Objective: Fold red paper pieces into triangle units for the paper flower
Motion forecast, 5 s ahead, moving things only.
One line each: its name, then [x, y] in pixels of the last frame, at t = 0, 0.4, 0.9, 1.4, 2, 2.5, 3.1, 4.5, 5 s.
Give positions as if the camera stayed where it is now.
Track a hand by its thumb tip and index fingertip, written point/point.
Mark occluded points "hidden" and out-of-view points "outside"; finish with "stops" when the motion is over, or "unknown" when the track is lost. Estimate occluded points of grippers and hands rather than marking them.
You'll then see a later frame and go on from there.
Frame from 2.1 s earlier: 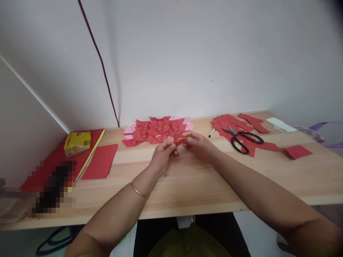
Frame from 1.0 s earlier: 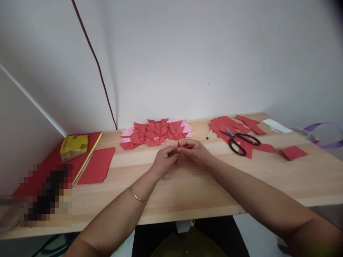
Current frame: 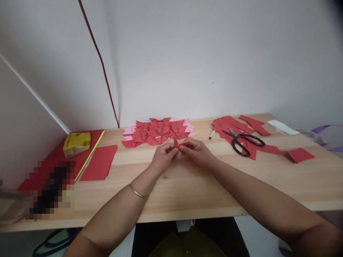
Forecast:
small folded red paper piece: [178, 145] [179, 145] [180, 146] [185, 150] [180, 145] stops
left hand: [180, 149]/[180, 151] [179, 148]/[178, 150] [182, 151]/[180, 156] [183, 156]/[181, 159] [183, 151]/[181, 151] [182, 153]/[180, 156] [181, 151]/[179, 153] stops
right hand: [180, 147]/[181, 151] [188, 137]/[181, 149] [181, 148]/[180, 144] [188, 136]/[184, 149] [181, 149]/[181, 148] stops

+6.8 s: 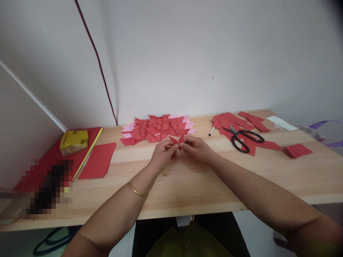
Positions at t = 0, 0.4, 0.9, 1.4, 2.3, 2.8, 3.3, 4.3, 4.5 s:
left hand: [180, 145]/[176, 150] [179, 145]/[176, 148] [179, 145]/[176, 147] [181, 147]/[179, 149] [179, 144]/[176, 147] [170, 136]/[174, 146] [177, 146]/[177, 150] stops
right hand: [180, 145]/[184, 149] [178, 148]/[181, 154] [178, 151]/[178, 155] [180, 147]/[181, 149] [178, 150]/[181, 155] [179, 147]/[182, 153] [178, 147]/[181, 146] stops

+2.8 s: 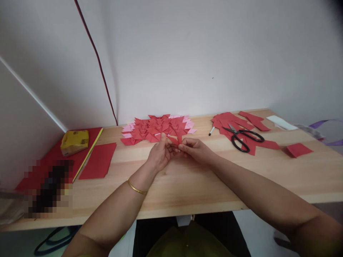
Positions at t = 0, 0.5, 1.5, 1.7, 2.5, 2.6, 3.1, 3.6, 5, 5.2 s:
small folded red paper piece: [177, 141] [177, 142] [177, 146] [177, 146] [177, 148] stops
left hand: [170, 136]/[174, 145] [177, 146]/[177, 150] [178, 145]/[176, 147] [178, 145]/[177, 146] [175, 141]/[175, 146] [177, 142]/[175, 146] [180, 147]/[178, 151] [180, 146]/[178, 151] [181, 147]/[178, 146] [181, 145]/[179, 148]
right hand: [179, 147]/[182, 153] [178, 147]/[181, 146] [180, 146]/[183, 145] [180, 147]/[181, 145] [182, 148]/[179, 147] [182, 148]/[180, 147] [181, 149]/[185, 154] [181, 147]/[183, 152] [181, 144]/[183, 144] [181, 146]/[183, 148]

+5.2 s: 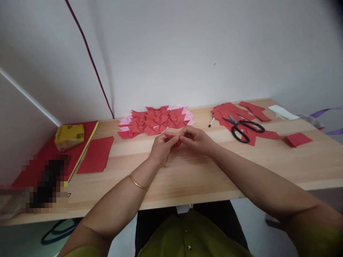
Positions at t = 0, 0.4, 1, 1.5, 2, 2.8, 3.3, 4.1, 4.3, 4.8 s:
small folded red paper piece: [177, 141] [176, 140] [177, 140] [178, 142] [180, 141] [180, 136] [180, 136] [179, 133] [178, 136] [177, 137]
left hand: [180, 138]/[178, 140] [179, 136]/[177, 139] [176, 135]/[173, 137] [178, 139]/[176, 138] [180, 140]/[178, 139] [179, 138]/[180, 136] [179, 139]/[180, 138] [175, 133]/[172, 127] [180, 137]/[180, 133] [179, 137]/[180, 135]
right hand: [180, 138]/[182, 140] [180, 137]/[182, 139] [181, 145]/[178, 141] [181, 139]/[178, 140] [180, 138]/[181, 139] [181, 138]/[180, 136] [180, 138]/[181, 139] [183, 133]/[184, 132] [181, 136]/[182, 134] [181, 137]/[182, 135]

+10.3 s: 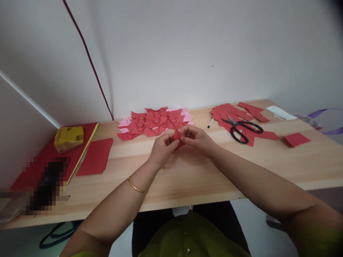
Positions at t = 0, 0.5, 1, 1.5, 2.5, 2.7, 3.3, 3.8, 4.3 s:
small folded red paper piece: [177, 137] [178, 141] [180, 142] [180, 143] [179, 144] [179, 143] [178, 144] [180, 142] [179, 140]
right hand: [180, 139]/[179, 135] [181, 139]/[181, 139] [184, 136]/[181, 132] [180, 140]/[183, 140] [180, 141]/[183, 143] [181, 142]/[184, 143] [180, 146]/[179, 142] [181, 139]/[182, 140] [182, 139]/[180, 135]

